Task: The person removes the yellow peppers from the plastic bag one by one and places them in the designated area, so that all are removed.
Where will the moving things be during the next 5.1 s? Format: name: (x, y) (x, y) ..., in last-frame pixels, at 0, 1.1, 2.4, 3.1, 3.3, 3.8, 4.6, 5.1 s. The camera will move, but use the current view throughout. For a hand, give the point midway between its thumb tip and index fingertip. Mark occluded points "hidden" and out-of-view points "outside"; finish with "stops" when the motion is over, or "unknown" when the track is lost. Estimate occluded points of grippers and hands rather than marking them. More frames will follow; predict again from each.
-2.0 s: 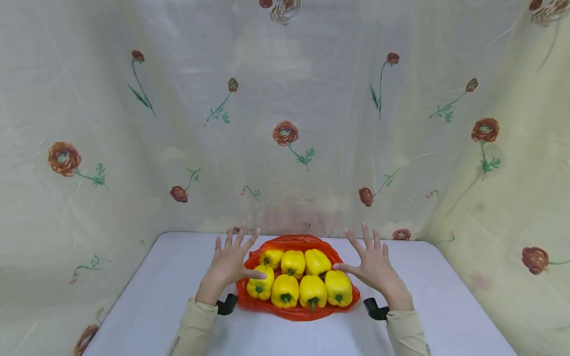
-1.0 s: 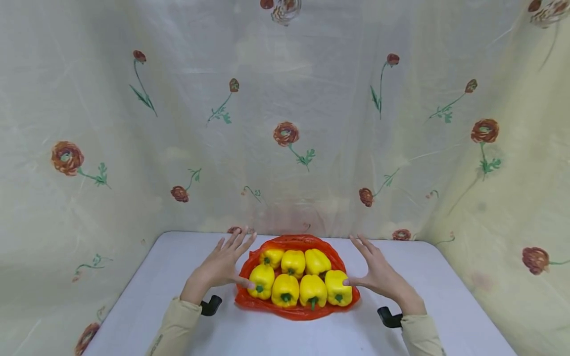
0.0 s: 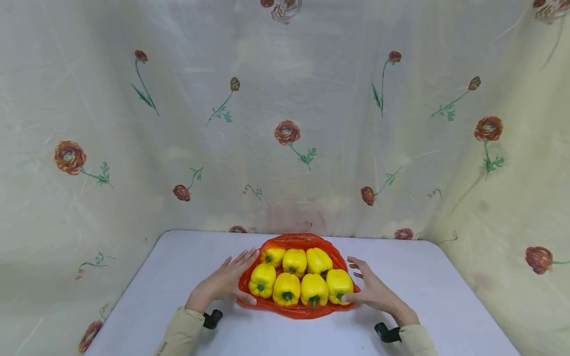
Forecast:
yellow bell pepper: (340, 287) (340, 287) (340, 287) (340, 287) (340, 287) (342, 282) (344, 277) (350, 271)

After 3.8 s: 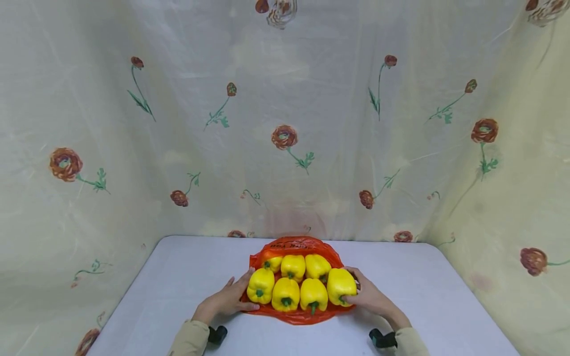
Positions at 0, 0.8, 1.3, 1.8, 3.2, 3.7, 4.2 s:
yellow bell pepper: (341, 286) (343, 281) (349, 275) (361, 254) (361, 266) stops
right hand: (343, 275) (344, 271) (350, 265) (363, 246) (363, 256) stops

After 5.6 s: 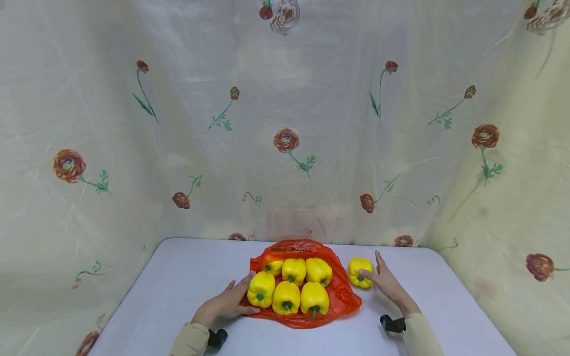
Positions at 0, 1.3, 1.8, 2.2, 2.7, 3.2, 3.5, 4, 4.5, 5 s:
right hand: (369, 256) (372, 255) (358, 256) (341, 261) (324, 275) (320, 282) (320, 284) stops

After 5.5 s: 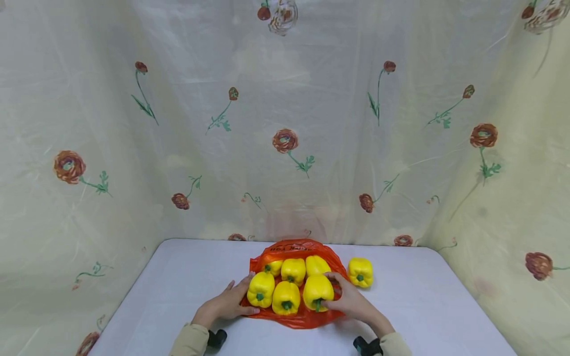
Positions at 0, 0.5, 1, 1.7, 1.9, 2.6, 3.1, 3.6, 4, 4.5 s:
yellow bell pepper: (318, 293) (322, 290) (337, 280) (363, 265) (370, 264) (384, 264) (390, 270) (390, 278) stops
right hand: (324, 280) (327, 277) (342, 269) (368, 255) (373, 254) (388, 256) (393, 261) (394, 268) stops

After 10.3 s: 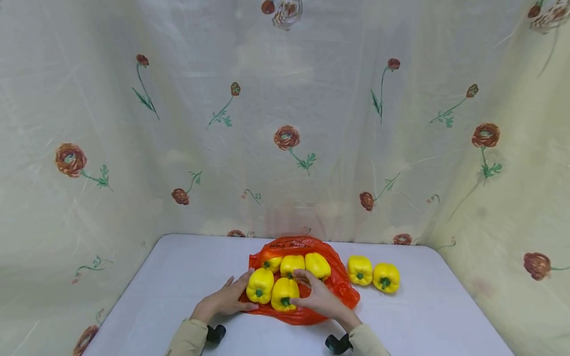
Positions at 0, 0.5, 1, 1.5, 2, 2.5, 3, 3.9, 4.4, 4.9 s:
yellow bell pepper: (285, 295) (285, 295) (285, 294) (286, 295) (288, 293) (297, 288) (306, 285) (351, 266) (382, 262) (403, 267)
right hand: (296, 277) (293, 281) (295, 284) (293, 284) (296, 280) (305, 276) (313, 273) (356, 257) (387, 254) (405, 258)

